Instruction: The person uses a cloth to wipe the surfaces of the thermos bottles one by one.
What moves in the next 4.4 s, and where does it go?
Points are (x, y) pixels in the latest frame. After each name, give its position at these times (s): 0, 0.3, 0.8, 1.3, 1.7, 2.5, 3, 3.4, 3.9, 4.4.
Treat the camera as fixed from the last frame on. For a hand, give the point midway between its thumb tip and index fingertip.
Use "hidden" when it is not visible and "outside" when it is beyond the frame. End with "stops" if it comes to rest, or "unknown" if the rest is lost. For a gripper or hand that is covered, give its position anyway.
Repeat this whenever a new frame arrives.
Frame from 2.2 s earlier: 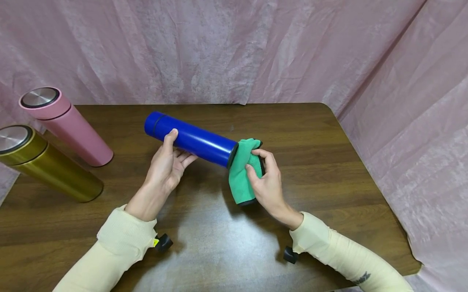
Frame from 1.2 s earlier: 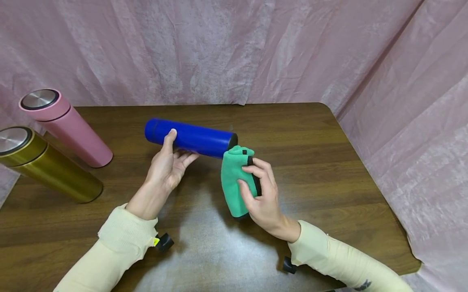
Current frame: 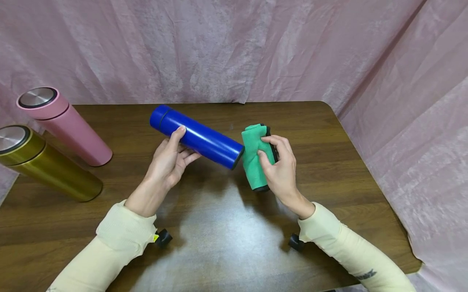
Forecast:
blue thermos bottle: (197, 137) (198, 133) (202, 110) (211, 93) (220, 91) (231, 94) stops
green cloth with black edging: (254, 157) (263, 163) (271, 169) stops
left hand: (182, 128) (184, 124) (193, 103) (204, 87) (215, 84) (228, 89) (222, 94) (202, 105) (170, 122) (129, 143)
right hand: (258, 145) (265, 149) (272, 154) (274, 156) (274, 156) (275, 156) (274, 155) (273, 154) stops

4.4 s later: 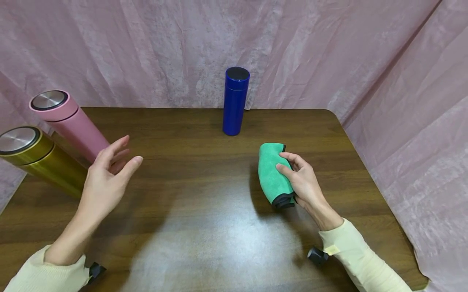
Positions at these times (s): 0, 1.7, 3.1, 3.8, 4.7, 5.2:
green cloth with black edging: (273, 175) (276, 174) (280, 172) (280, 171) (284, 167) (276, 155)
gold thermos bottle: (50, 165) hidden (139, 155) (201, 153) (221, 155) (221, 156)
right hand: (275, 159) (277, 158) (281, 156) (281, 155) (285, 151) (278, 134)

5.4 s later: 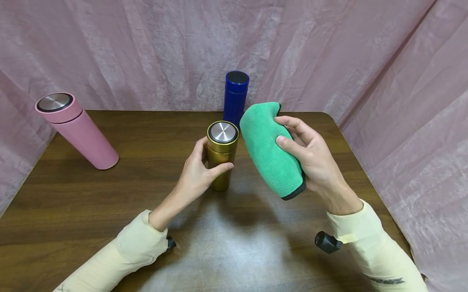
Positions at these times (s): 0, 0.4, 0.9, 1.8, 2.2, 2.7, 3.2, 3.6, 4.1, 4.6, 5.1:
green cloth with black edging: (271, 151) (252, 149) (254, 155) (243, 150) (242, 143) (254, 146) (254, 158) (243, 150) (239, 140) (249, 136) (259, 148)
right hand: (272, 129) (252, 129) (252, 140) (241, 134) (240, 125) (252, 130) (250, 141) (240, 133) (237, 124) (247, 121) (255, 132)

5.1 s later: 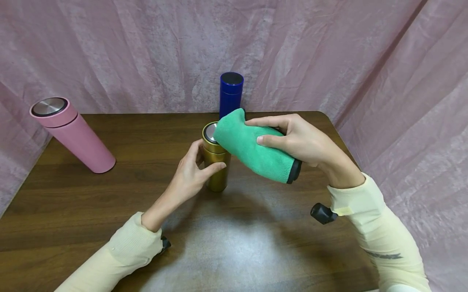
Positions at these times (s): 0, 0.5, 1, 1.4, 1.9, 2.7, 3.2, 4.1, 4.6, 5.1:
green cloth with black edging: (254, 148) (240, 147) (232, 138) (232, 134) (242, 126) (242, 129) (243, 144) (238, 172) (238, 186) (246, 166)
right hand: (249, 132) (235, 130) (227, 124) (227, 119) (239, 112) (243, 116) (243, 130) (238, 160) (236, 170) (237, 148)

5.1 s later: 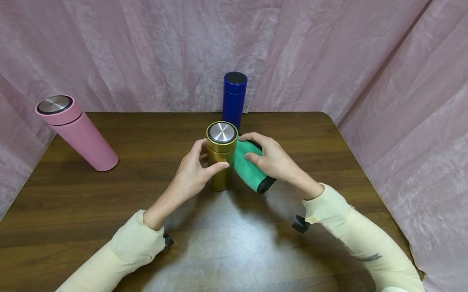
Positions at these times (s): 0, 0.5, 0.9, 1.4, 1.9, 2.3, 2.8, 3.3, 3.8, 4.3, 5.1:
green cloth with black edging: (249, 166) (247, 138) (244, 146) (243, 169) (240, 182) (244, 180) (254, 140) (235, 140) (233, 163) (234, 187) (247, 159)
gold thermos bottle: (221, 157) (221, 156) (221, 157) (221, 157) (221, 156) (220, 154) (219, 149) (213, 146) stops
left hand: (218, 152) (218, 152) (218, 152) (218, 152) (218, 152) (218, 149) (216, 141) (212, 139) (211, 137) stops
right hand: (240, 148) (247, 127) (242, 135) (238, 152) (234, 166) (240, 161) (257, 129) (241, 138) (235, 159) (235, 182) (247, 145)

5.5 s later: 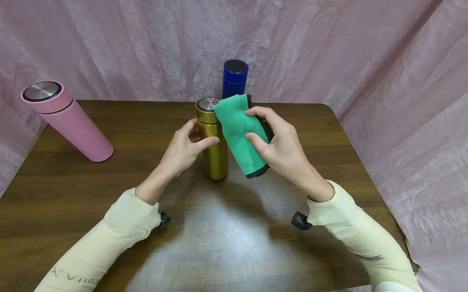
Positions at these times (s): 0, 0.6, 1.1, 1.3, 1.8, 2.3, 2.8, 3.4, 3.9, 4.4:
green cloth with black edging: (241, 135) (233, 160) (233, 174) (233, 183) (239, 189) (248, 188) (249, 175) (245, 160) (246, 162) (238, 182)
gold thermos bottle: (213, 137) (211, 136) (211, 135) (212, 136) (207, 134) (194, 127) (189, 129) (190, 133) stops
left hand: (212, 129) (209, 127) (209, 127) (209, 127) (205, 124) (185, 117) (176, 118) (175, 122) stops
right hand: (245, 126) (234, 151) (233, 169) (233, 176) (234, 180) (244, 177) (254, 166) (252, 153) (251, 153) (244, 170)

